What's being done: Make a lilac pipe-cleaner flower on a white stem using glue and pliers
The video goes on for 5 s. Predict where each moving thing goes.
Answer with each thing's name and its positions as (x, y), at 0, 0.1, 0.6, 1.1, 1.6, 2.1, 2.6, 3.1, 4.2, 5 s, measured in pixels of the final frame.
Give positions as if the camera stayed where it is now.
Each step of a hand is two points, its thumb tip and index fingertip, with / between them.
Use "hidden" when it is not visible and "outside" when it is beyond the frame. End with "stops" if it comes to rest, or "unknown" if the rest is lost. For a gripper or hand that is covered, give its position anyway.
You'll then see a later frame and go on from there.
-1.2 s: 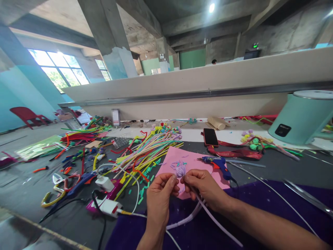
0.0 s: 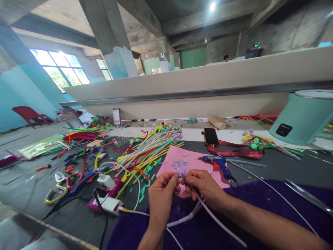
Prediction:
lilac pipe-cleaner flower with stem: (181, 173) (181, 173) (181, 172) (180, 174) (178, 177) (178, 177) (181, 167) (175, 168) (182, 171) (184, 173)
left hand: (177, 176)/(177, 176) (177, 177)/(177, 176) (168, 172)/(170, 166) (184, 184)/(181, 168) (184, 183)/(177, 168) (183, 185)/(176, 168) (184, 180)/(183, 176) (180, 177)/(180, 180) (183, 185)/(185, 189) (185, 187)/(187, 190)
right hand: (185, 179)/(184, 187) (185, 178)/(184, 187) (186, 174)/(183, 183) (187, 175)/(185, 189) (184, 179)/(183, 192) (183, 180)/(183, 190) (185, 175)/(185, 181) (183, 177)/(178, 181) (189, 171)/(188, 170) (191, 171)/(183, 169)

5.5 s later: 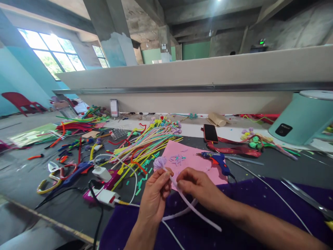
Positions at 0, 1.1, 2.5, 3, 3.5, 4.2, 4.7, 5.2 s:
lilac pipe-cleaner flower with stem: (160, 164) (147, 172) (168, 187) (167, 189) (139, 175) (154, 156) (155, 161) (166, 166)
short lilac pipe-cleaner snippet: hidden hidden hidden hidden hidden hidden (172, 159) (177, 171)
left hand: (171, 173)/(170, 175) (152, 179)/(152, 184) (166, 196)/(169, 201) (162, 201)/(167, 203) (143, 184)/(146, 190) (158, 164)/(161, 164) (158, 168)/(160, 169) (170, 173)/(172, 175)
right hand: (181, 181)/(182, 185) (187, 173)/(186, 177) (168, 163)/(168, 166) (157, 159)/(159, 160) (173, 160)/(171, 160) (181, 164)/(179, 165) (176, 160)/(176, 161) (181, 172)/(180, 175)

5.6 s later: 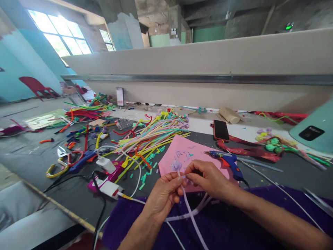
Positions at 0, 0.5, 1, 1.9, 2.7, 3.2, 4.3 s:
lilac pipe-cleaner flower with stem: (177, 167) (177, 169) (180, 171) (178, 174) (179, 174) (177, 173) (172, 169)
short lilac pipe-cleaner snippet: (184, 174) (185, 177) (186, 178) (185, 182) (187, 187) (185, 182) hidden
left hand: (183, 178)/(181, 179) (183, 176)/(184, 181) (185, 178)/(184, 183) (185, 183)/(187, 193) (184, 184)/(186, 198) (183, 180)/(182, 194) (178, 178)/(177, 189)
right hand: (190, 175)/(187, 179) (185, 180)/(184, 178) (189, 180)/(188, 182) (187, 187)/(191, 192) (189, 188)/(188, 189) (188, 187)/(186, 185) (226, 165)/(232, 172)

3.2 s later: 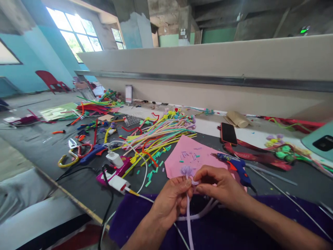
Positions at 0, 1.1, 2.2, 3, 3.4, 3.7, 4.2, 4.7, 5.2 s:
lilac pipe-cleaner flower with stem: (187, 172) (181, 168) (180, 167) (186, 171) stops
blue hot glue gun: (236, 165) (234, 163) (221, 186) (222, 189) (220, 191) (219, 192) (221, 194) (227, 206) (222, 197)
left hand: (192, 180)/(191, 194) (187, 178)/(186, 189) (188, 175)/(186, 181) (193, 179)/(192, 187) stops
right hand: (198, 188)/(195, 185) (234, 169)/(240, 177) (234, 226)/(221, 203) (224, 211)/(214, 195) unknown

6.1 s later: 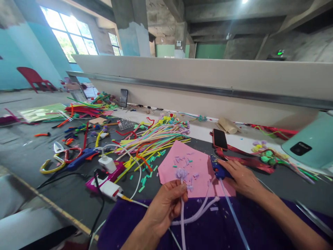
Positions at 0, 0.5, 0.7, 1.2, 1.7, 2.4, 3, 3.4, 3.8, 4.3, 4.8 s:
lilac pipe-cleaner flower with stem: (182, 175) (184, 176) (188, 180) (193, 184) (203, 199) (203, 202) (204, 204) (203, 199) (203, 198) (203, 200) (186, 174)
left hand: (188, 186)/(184, 193) (188, 187)/(187, 197) (191, 190)/(190, 202) (194, 194)/(194, 203) (202, 206)/(203, 215) (202, 209)/(203, 217) (204, 212)/(203, 219) (201, 205)/(202, 214) (198, 201)/(202, 213) (197, 202)/(202, 214) (182, 181)/(187, 185)
right hand: (228, 175)/(218, 161) (218, 186)/(212, 178) (200, 199)/(196, 195) (206, 181)/(205, 184) (207, 194)/(207, 196) (206, 199)/(205, 201) (207, 200)/(206, 203) (211, 191)/(205, 191) (207, 191)/(197, 190) (204, 194)/(195, 196) (205, 172)/(201, 176)

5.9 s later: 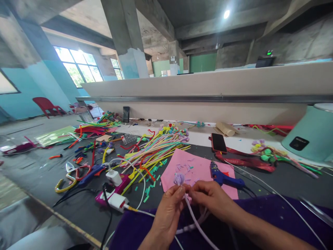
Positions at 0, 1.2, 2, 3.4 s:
lilac pipe-cleaner flower with stem: (180, 180) (176, 179) (181, 175) (195, 168)
left hand: (185, 188)/(187, 189) (183, 187)/(182, 184) (189, 184)/(189, 187) (199, 179)/(199, 181)
right hand: (190, 194)/(192, 202) (188, 200)/(189, 201) (189, 199)/(194, 203) (198, 191)/(200, 201)

